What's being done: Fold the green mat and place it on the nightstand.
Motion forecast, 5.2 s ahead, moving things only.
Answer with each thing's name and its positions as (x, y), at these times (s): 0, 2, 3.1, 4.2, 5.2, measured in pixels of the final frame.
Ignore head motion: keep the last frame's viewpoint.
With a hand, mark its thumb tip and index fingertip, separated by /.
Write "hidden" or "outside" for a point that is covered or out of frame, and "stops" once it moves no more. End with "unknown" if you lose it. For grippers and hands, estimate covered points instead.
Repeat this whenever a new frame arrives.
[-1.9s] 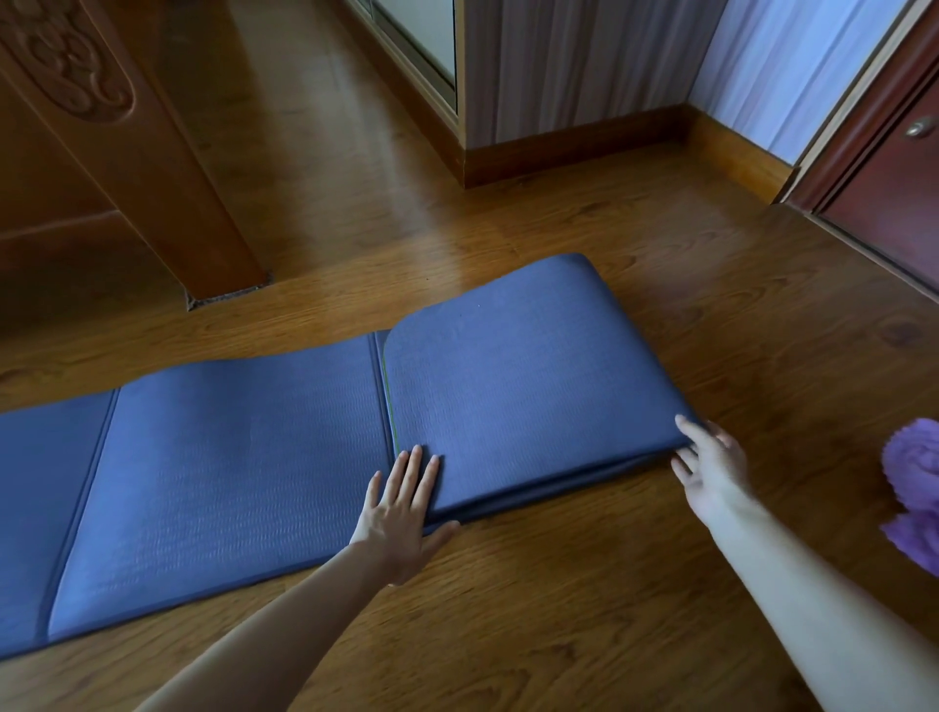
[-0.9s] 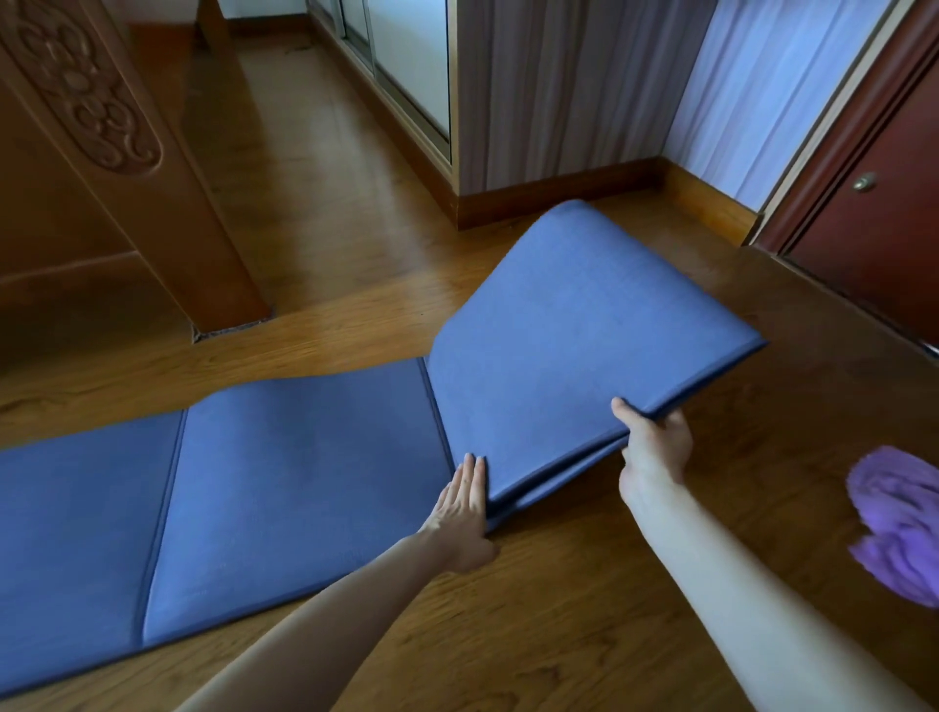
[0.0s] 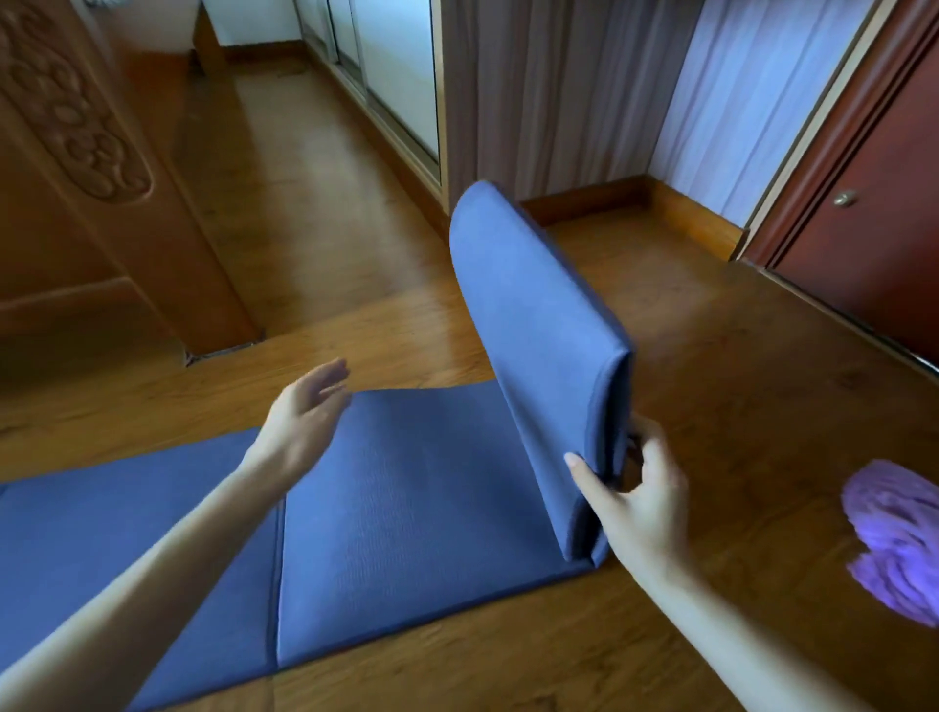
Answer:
blue and green foldable mat: (389, 506) (264, 533) (232, 545) (210, 526) (126, 496)
left hand: (348, 386)/(349, 354) (337, 563)/(294, 512) outside/(237, 630) (236, 646)/(257, 548) (232, 368)/(221, 331)
right hand: (571, 451)/(606, 414) (414, 625)/(402, 592) (381, 688)/(353, 598) (360, 610)/(299, 538) (331, 366)/(343, 321)

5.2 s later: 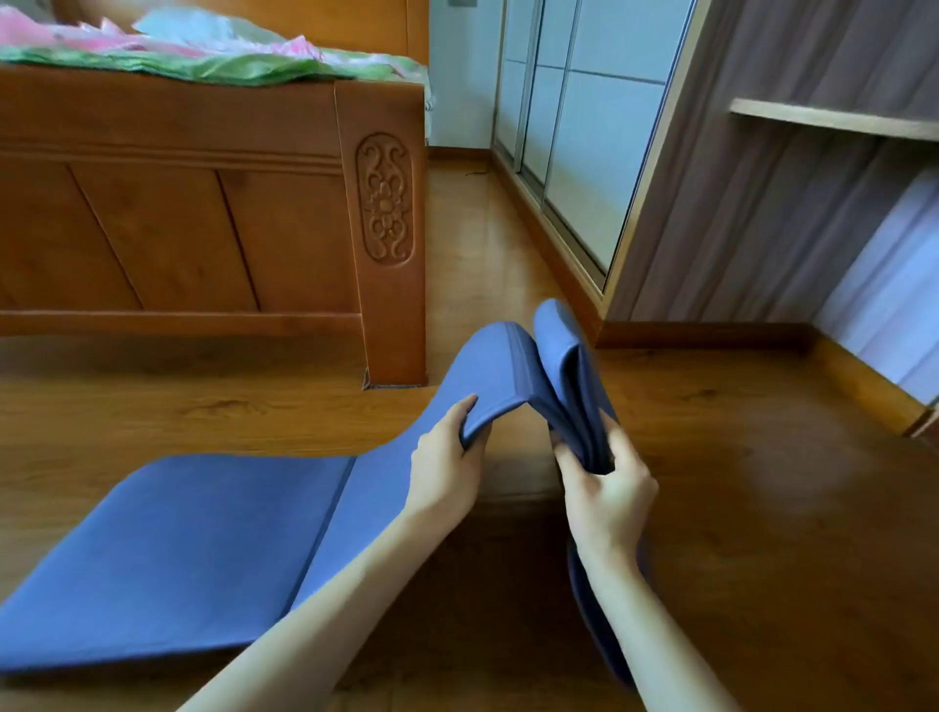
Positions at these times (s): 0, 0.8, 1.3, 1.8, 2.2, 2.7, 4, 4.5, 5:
blue and green foldable mat: (389, 492) (454, 479) (489, 512) (485, 562) (461, 559) (476, 564) (463, 570) (464, 565) (465, 573)
left hand: (479, 418)/(472, 386) (505, 403)/(541, 399) (538, 471)/(545, 459) (478, 558)/(467, 519) (524, 589)/(480, 538) (560, 583)/(542, 556) (434, 562)/(419, 525) unknown
right hand: (561, 439)/(580, 407) (532, 428)/(595, 401) (701, 527)/(716, 537) (744, 613)/(805, 584) (698, 605)/(711, 559) (629, 562)/(633, 532) (632, 572)/(635, 536) (447, 609)/(442, 560) (407, 674)/(406, 642)

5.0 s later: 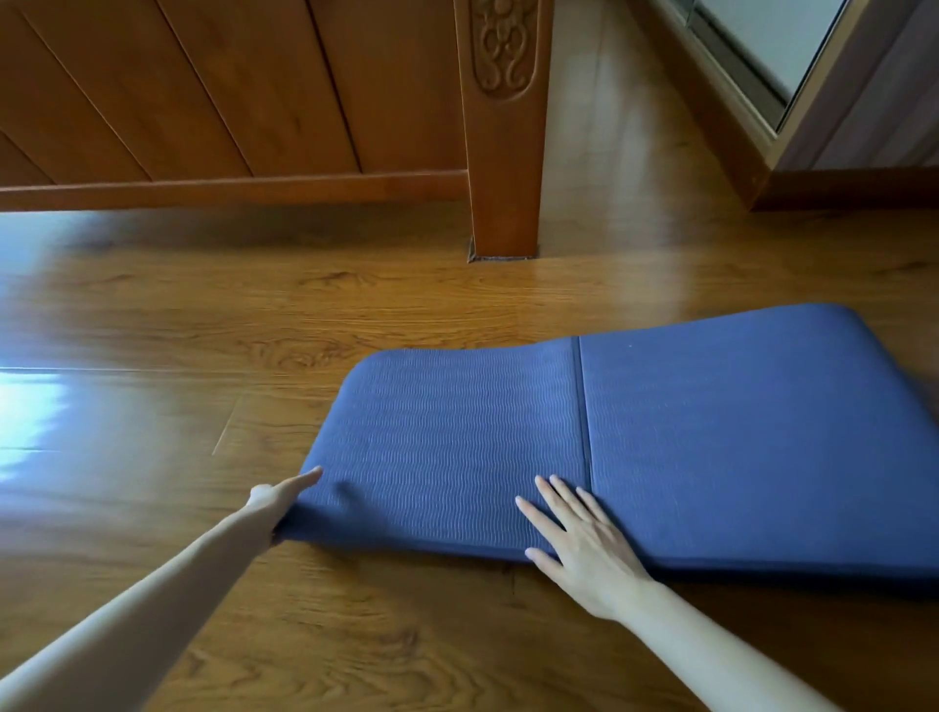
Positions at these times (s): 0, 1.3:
blue and green foldable mat: (587, 448) (746, 392)
left hand: (326, 473)/(299, 498) (784, 527)/(896, 413)
right hand: (531, 530)/(526, 502) (813, 373)/(824, 343)

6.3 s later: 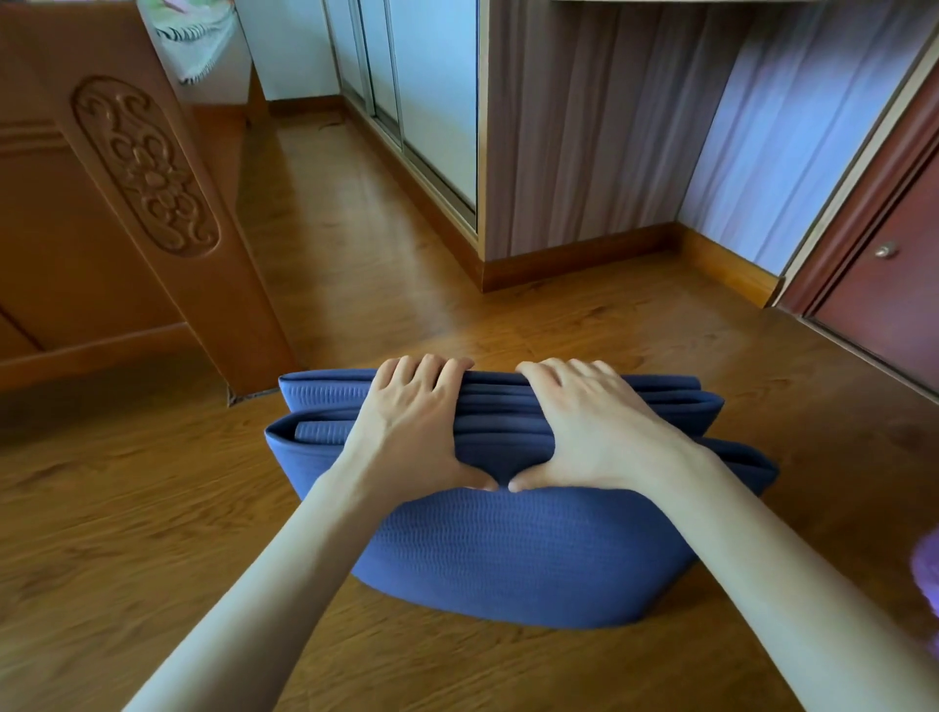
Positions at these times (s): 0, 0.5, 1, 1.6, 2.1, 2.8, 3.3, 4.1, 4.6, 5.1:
blue and green foldable mat: (514, 492) (501, 463) (501, 437) (386, 400) hidden hidden hidden hidden hidden hidden
left hand: (508, 485)/(466, 366) (500, 442)/(458, 375) (485, 424)/(456, 370) (227, 488)/(300, 318) unknown

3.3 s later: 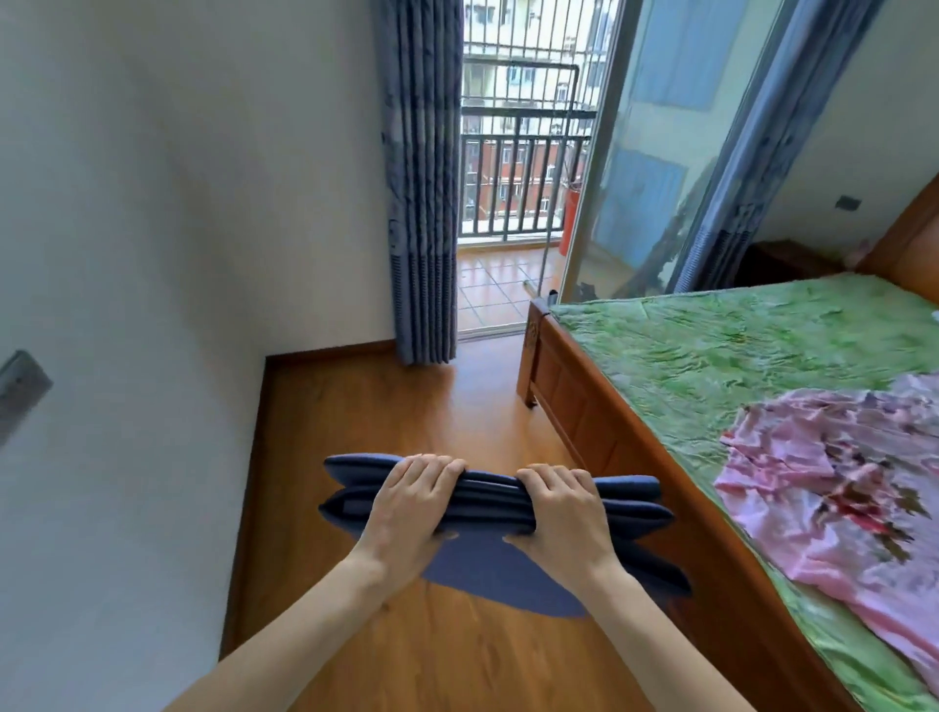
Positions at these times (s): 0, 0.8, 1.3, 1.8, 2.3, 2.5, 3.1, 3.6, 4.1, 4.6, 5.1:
blue and green foldable mat: (491, 529) (410, 325) (422, 278) (461, 235) (477, 213) (492, 203) (554, 191) (592, 193) (633, 191) (689, 195) (730, 200)
left hand: (453, 553)/(464, 476) (388, 345)/(392, 301) (406, 284)/(411, 255) (449, 240)/(452, 219) (467, 215)/(476, 200) (480, 206)/(492, 189) (542, 196)/(551, 182) (581, 193)/(596, 184) (623, 193)/(641, 181) (683, 192)/(696, 187) (726, 197)/(737, 192)
right hand: (502, 547)/(516, 493) (415, 341)/(423, 310) (427, 286)/(433, 262) (464, 244)/(469, 226) (477, 221)/(485, 209) (493, 211)/(502, 198) (552, 201)/(561, 188) (589, 201)/(602, 189) (629, 198)/(646, 188) (683, 202)/(702, 194) (727, 206)/(744, 199)

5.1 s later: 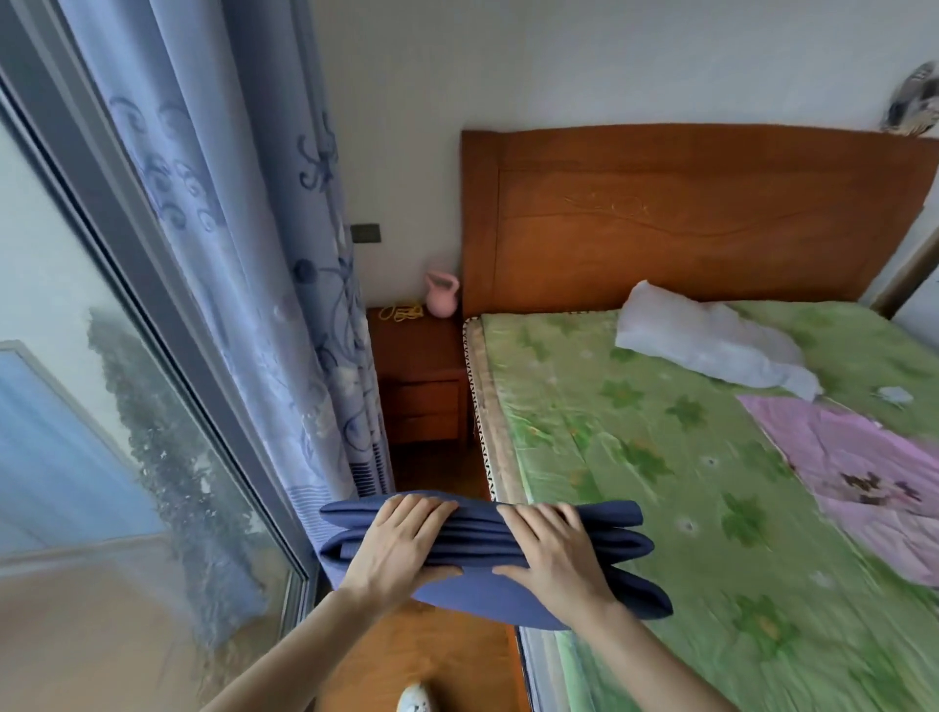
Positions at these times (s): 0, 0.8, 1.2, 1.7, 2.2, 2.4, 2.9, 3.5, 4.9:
blue and green foldable mat: (484, 558) (473, 352) (475, 306) (431, 286) (397, 275) (392, 275) (383, 275) (380, 274) (367, 282)
left hand: (467, 567)/(451, 503) (463, 359)/(456, 331) (468, 327)/(460, 292) (424, 291)/(415, 278) (390, 290)/(384, 263) (385, 289)/(377, 264) (376, 285)/(369, 264) (370, 284)/(368, 268) (357, 311)/(359, 294)
right hand: (492, 576)/(505, 513) (481, 365)/(490, 333) (482, 327)/(485, 299) (440, 302)/(439, 279) (407, 287)/(404, 268) (401, 285)/(398, 269) (392, 284)/(388, 272) (385, 267)/(382, 256) (367, 263)/(370, 285)

